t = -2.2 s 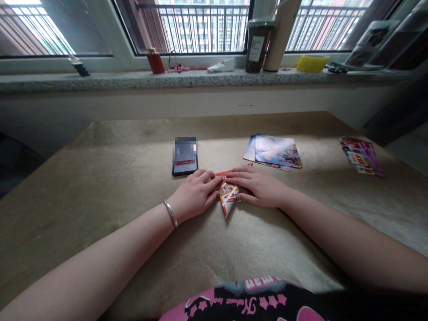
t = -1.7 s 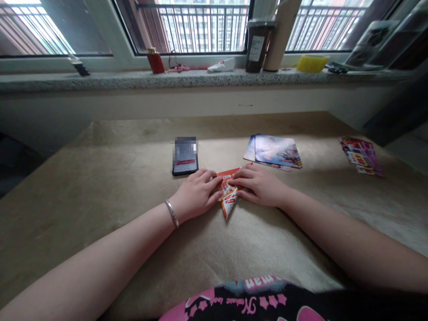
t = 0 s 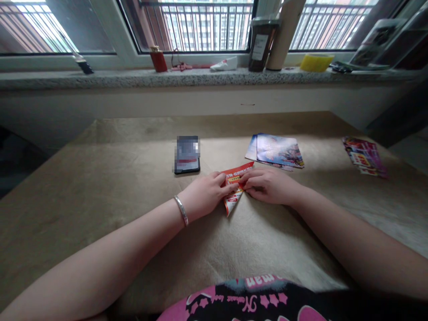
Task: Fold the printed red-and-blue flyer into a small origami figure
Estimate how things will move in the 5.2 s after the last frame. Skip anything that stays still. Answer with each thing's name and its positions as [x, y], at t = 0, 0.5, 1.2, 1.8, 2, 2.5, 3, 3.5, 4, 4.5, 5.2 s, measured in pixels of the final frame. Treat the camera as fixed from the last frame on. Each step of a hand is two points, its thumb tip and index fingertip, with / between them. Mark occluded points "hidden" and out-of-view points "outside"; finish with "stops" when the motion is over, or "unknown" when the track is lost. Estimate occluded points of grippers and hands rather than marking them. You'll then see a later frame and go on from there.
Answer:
red-and-blue printed flyer: [234, 185] [234, 184] [236, 183] [236, 184] [236, 184] [237, 184] [237, 183] [236, 185] [238, 180] [238, 178] [235, 176]
left hand: [226, 194]/[239, 187] [230, 194]/[242, 190] [230, 195]/[243, 192] [231, 196]/[242, 193] [230, 196]/[242, 193] [230, 195]/[242, 193] [230, 195]/[243, 192] [229, 187]/[236, 189] [230, 211]/[242, 202] [227, 191]/[235, 192] [228, 194]/[238, 189]
right hand: [249, 191]/[244, 194] [252, 191]/[243, 194] [253, 187]/[248, 189] [257, 177]/[253, 176] [256, 175]/[254, 174] [258, 168]/[256, 168] [262, 165]/[260, 164] [249, 186]/[243, 184] [252, 181]/[252, 180] [251, 188]/[248, 185] [247, 189]/[238, 192]

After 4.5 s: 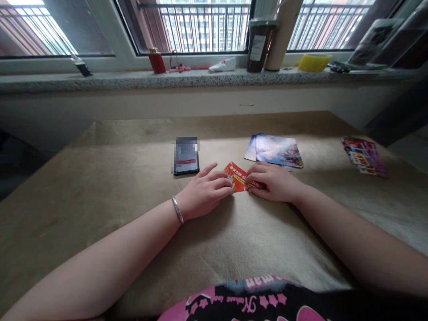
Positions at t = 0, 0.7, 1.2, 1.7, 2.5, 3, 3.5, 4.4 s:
left hand: [225, 192]/[233, 194] [227, 196]/[237, 191] [224, 195]/[231, 191] [217, 193]/[226, 192] [203, 190]/[212, 195] [196, 190]/[206, 195] [196, 189]/[199, 195] [212, 192]/[219, 194]
right hand: [250, 189]/[246, 186] [245, 190]/[237, 193] [245, 190]/[239, 193] [246, 190]/[239, 192] [247, 191]/[239, 193] [248, 191]/[239, 193] [248, 191]/[239, 193] [253, 190]/[245, 194]

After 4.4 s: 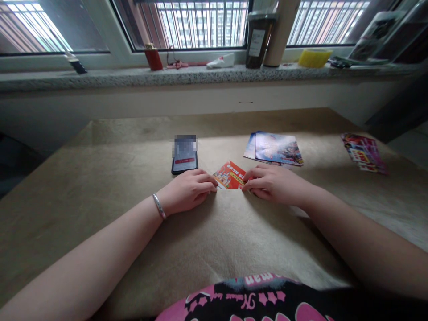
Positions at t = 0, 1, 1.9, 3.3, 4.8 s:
left hand: [210, 191]/[217, 193] [211, 190]/[222, 189] [202, 190]/[214, 194] [208, 187]/[220, 183] [210, 183]/[215, 183]
right hand: [252, 189]/[244, 192] [253, 182]/[240, 185] [269, 176]/[263, 184] [249, 177]/[244, 170] [258, 185]/[259, 189]

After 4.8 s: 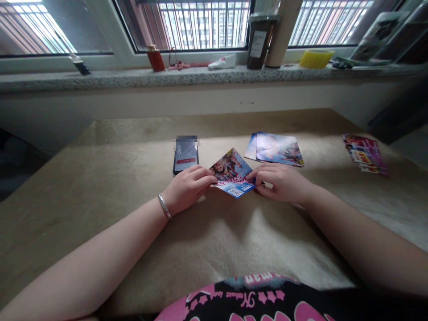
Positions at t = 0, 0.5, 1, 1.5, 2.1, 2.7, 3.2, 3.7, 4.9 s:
red-and-blue printed flyer: [231, 175] [232, 183] [232, 183] [227, 179] [225, 178] [224, 176] [224, 178] [223, 174] [226, 173]
left hand: [211, 183]/[216, 183] [213, 188]/[219, 186] [217, 195]/[222, 192] [210, 192]/[213, 191] [217, 197]/[219, 197] [220, 190]/[215, 195] [216, 186]/[211, 190] [217, 187]/[215, 188] [219, 193]/[217, 188]
right hand: [258, 186]/[259, 190] [260, 195]/[258, 197] [256, 194]/[249, 196] [248, 187]/[243, 190] [245, 192]/[241, 194] [243, 191]/[241, 194] [243, 189]/[235, 189] [242, 188]/[233, 189] [244, 185]/[235, 183]

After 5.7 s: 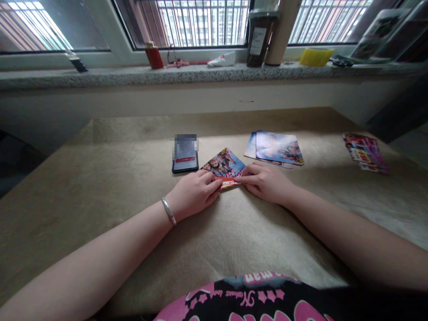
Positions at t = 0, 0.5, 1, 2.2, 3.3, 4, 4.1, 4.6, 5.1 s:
left hand: [221, 191]/[222, 184] [221, 192]/[226, 183] [225, 200]/[231, 182] [224, 206]/[232, 185] [223, 206]/[230, 189] stops
right hand: [244, 183]/[234, 182] [246, 182]/[240, 182] [246, 182]/[242, 185] [245, 188]/[235, 189] [257, 182]/[244, 188] [266, 177]/[254, 184] [266, 177]/[255, 184] [269, 176]/[260, 184] [258, 181]/[247, 185]

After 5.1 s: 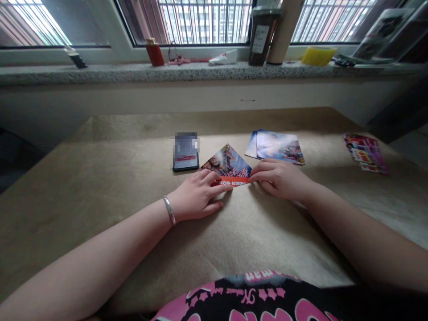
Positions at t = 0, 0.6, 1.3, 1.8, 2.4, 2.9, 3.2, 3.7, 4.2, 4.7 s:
left hand: [223, 204]/[232, 189] [223, 203]/[235, 185] [225, 201]/[234, 186] [218, 198]/[225, 193] [205, 195]/[216, 200] [204, 193]/[211, 201] [204, 193]/[213, 201] [203, 194]/[215, 198] [205, 193]/[210, 201] [209, 192]/[216, 193]
right hand: [261, 180]/[250, 183] [251, 187]/[233, 188] [251, 185]/[234, 188] [252, 186]/[236, 189] [252, 186]/[236, 189] [248, 190]/[235, 188] [241, 193]/[227, 191] [250, 186]/[234, 190] [264, 178]/[249, 186] [272, 173]/[263, 183]

